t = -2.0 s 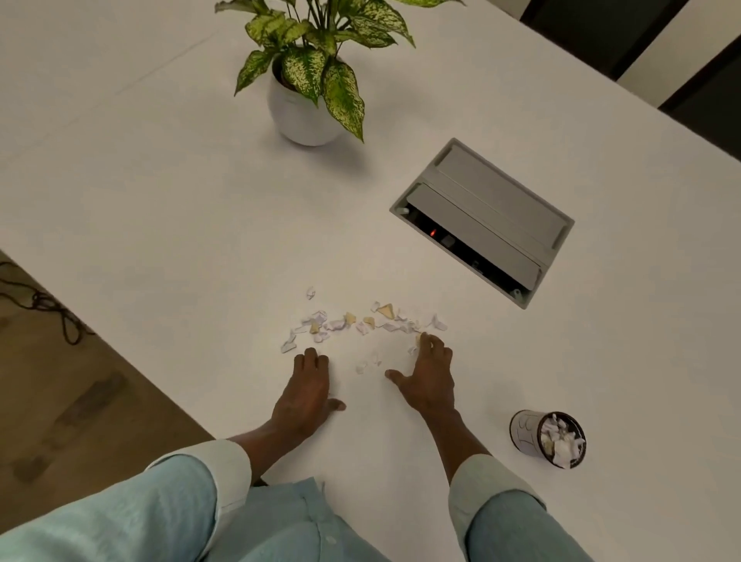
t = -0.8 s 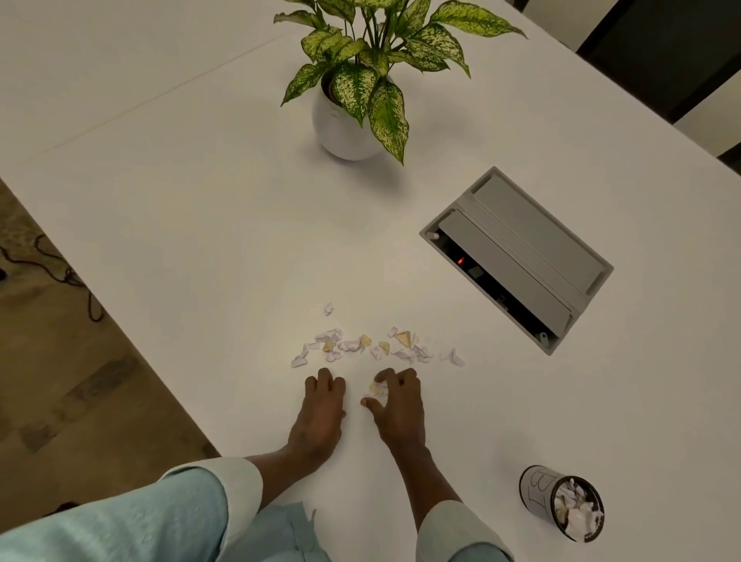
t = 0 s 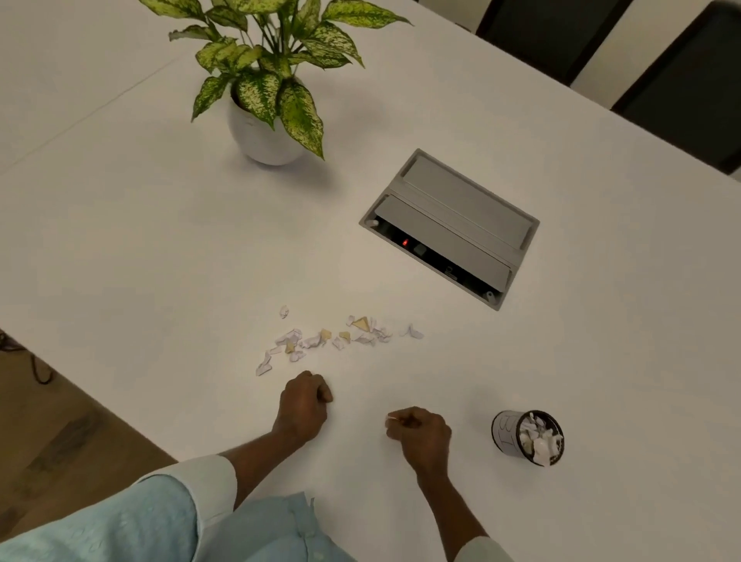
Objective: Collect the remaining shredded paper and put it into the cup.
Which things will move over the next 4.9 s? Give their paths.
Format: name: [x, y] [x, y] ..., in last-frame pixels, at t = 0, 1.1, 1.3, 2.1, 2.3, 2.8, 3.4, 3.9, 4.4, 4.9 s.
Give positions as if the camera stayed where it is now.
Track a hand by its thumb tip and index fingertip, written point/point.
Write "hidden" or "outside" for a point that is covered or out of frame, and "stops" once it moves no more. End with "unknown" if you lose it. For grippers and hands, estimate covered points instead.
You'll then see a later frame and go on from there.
small bunch of shredded paper: [395, 421] [552, 440] hidden hidden hidden hidden hidden hidden hidden hidden
bunch of shredded paper: [361, 331] [361, 331] [361, 331] [367, 330] [373, 331] [370, 338] [434, 383] [550, 431] [548, 435] hidden
left hand: [310, 408]/[326, 404] [543, 428]/[551, 429] [505, 398]/[500, 401] [349, 355]/[344, 315] [356, 354]/[358, 308] [352, 338]/[357, 339] [421, 369]/[424, 372] [530, 422]/[536, 421] [519, 418]/[530, 408] [392, 452]/[423, 396]
right hand: [387, 429]/[389, 422] [568, 450]/[566, 438] [568, 449]/[566, 431] [397, 363]/[418, 330] [390, 355]/[412, 314] [382, 345]/[380, 335] [440, 391]/[442, 394] [554, 449]/[559, 441] [572, 467]/[577, 441] [504, 446]/[547, 423]

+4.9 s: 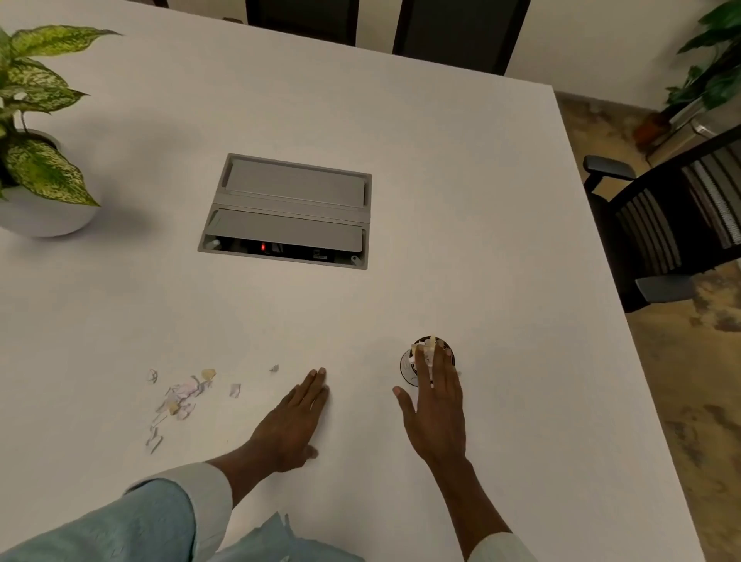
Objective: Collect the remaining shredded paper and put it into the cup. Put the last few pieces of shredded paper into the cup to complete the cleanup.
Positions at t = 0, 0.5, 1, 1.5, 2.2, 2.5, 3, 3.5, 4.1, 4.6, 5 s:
bunch of shredded paper: [179, 400] [179, 400] [179, 400] [179, 400] [179, 400] [179, 400] [179, 400] [179, 400] [191, 396] [199, 407] [242, 407]
left hand: [319, 445]/[326, 381] [316, 448]/[325, 378] [313, 448]/[325, 378] [308, 441]/[324, 376] [300, 447]/[315, 386] [283, 467]/[295, 410] [226, 461]/[222, 452] [175, 456]/[134, 438] [174, 422]/[166, 413] [162, 441]/[166, 435] [199, 428]/[198, 431]
right hand: [401, 385]/[426, 347] [393, 375]/[422, 352] [415, 377]/[428, 361] [394, 378]/[423, 354] [403, 374]/[418, 373] [392, 384]/[395, 371] [288, 407]/[290, 383] [244, 398]/[262, 362] [216, 397]/[196, 376] [233, 390]/[230, 393] [269, 403]/[266, 402]

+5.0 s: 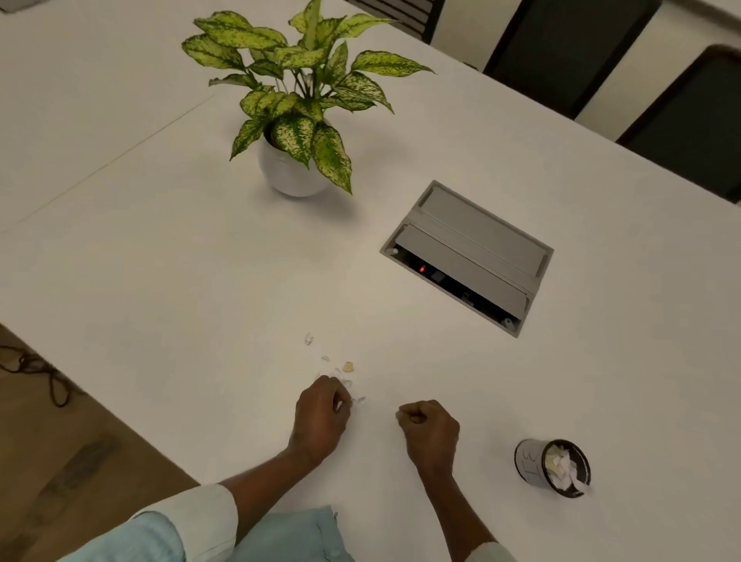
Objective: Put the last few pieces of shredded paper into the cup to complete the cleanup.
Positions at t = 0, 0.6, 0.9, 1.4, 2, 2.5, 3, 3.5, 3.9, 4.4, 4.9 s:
bunch of shredded paper: [376, 408] [572, 471] [581, 471] [571, 469] hidden hidden hidden hidden hidden hidden hidden
bunch of shredded paper: [346, 382] [346, 382] [346, 382] [346, 382] [346, 382] [346, 382] [346, 382] [333, 384] [335, 391] [382, 416] [543, 444]
left hand: [340, 407]/[343, 410] [552, 459]/[556, 461] [569, 457]/[576, 456] [495, 457]/[506, 440] [412, 482]/[437, 431] [398, 477]/[409, 442] [323, 427]/[303, 403] [338, 402]/[321, 373] [327, 391]/[332, 395] [355, 410]/[357, 411] [528, 431]/[522, 433]
right hand: [399, 418]/[400, 416] [584, 483]/[591, 483] [597, 484]/[601, 475] [600, 519]/[612, 492] [545, 501]/[561, 470] [566, 486]/[560, 488] [399, 437]/[400, 415] [352, 400]/[333, 361] [344, 387]/[345, 390] [392, 423]/[396, 426] [542, 453]/[547, 455]

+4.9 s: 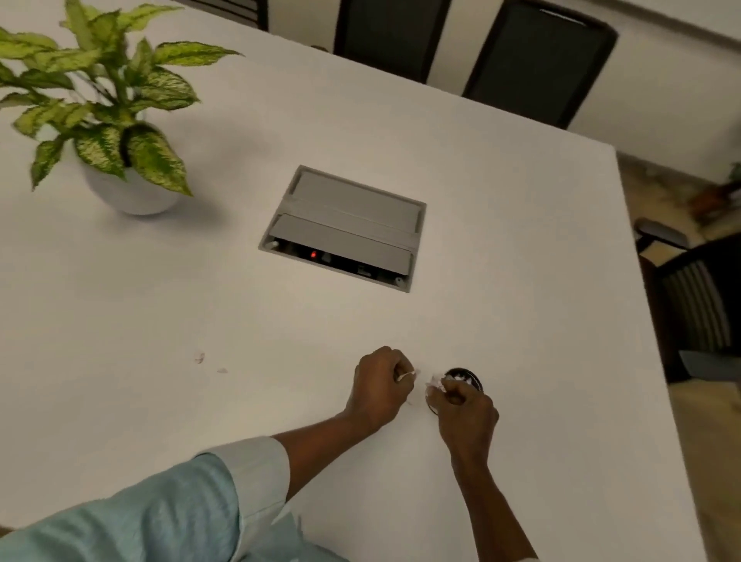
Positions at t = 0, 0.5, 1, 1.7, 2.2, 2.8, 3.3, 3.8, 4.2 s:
bunch of shredded paper: [426, 379] [469, 387] [462, 389] hidden hidden hidden hidden hidden hidden
left hand: [411, 372]/[407, 376] [466, 377]/[462, 377] [378, 392]/[374, 369] [331, 440]/[332, 364] [330, 440]/[331, 365] [330, 439]/[333, 363] [330, 439]/[333, 363] [319, 430]/[320, 366] [263, 433]/[263, 411]
right hand: [430, 387]/[435, 387] [476, 395]/[475, 394] [464, 423]/[471, 396] [429, 398]/[447, 380] [423, 430]/[420, 417] [405, 444]/[398, 429] [419, 416]/[416, 416] [460, 397]/[462, 387] [379, 411]/[372, 402]

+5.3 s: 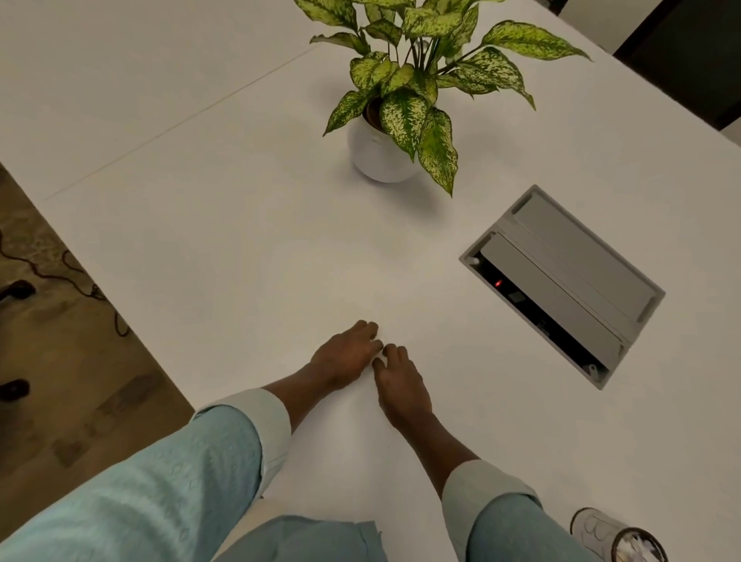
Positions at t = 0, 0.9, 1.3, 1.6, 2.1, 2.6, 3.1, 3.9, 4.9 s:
small paper scrap: [377, 343] [442, 456] [516, 542] outside outside [656, 561] hidden hidden hidden
left hand: [364, 353]/[373, 347] [432, 465]/[446, 464] outside/[523, 543] outside [473, 535]/[508, 482] [454, 526]/[508, 482] stops
right hand: [388, 382]/[381, 368] [463, 507]/[468, 496] outside outside outside outside outside/[631, 559] outside outside

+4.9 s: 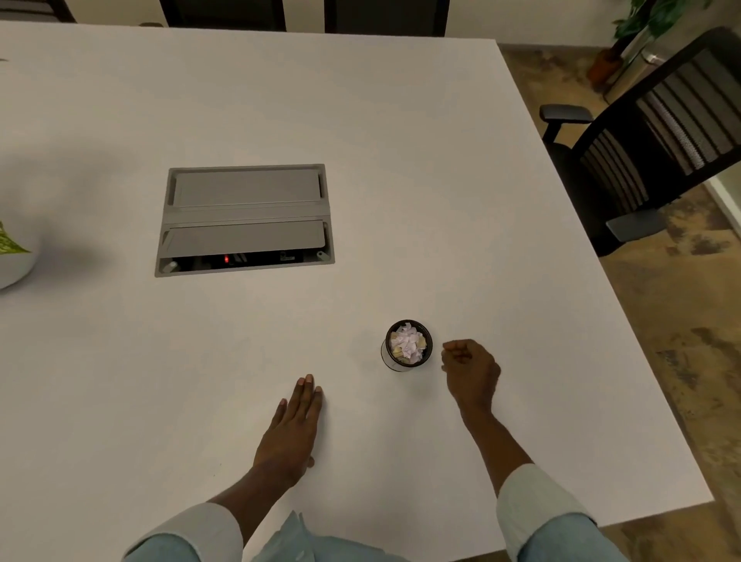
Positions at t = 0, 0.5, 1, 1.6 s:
right hand: [447, 357]/[445, 352] [430, 354]/[414, 336] [399, 367]/[400, 337] [404, 379]/[405, 350]

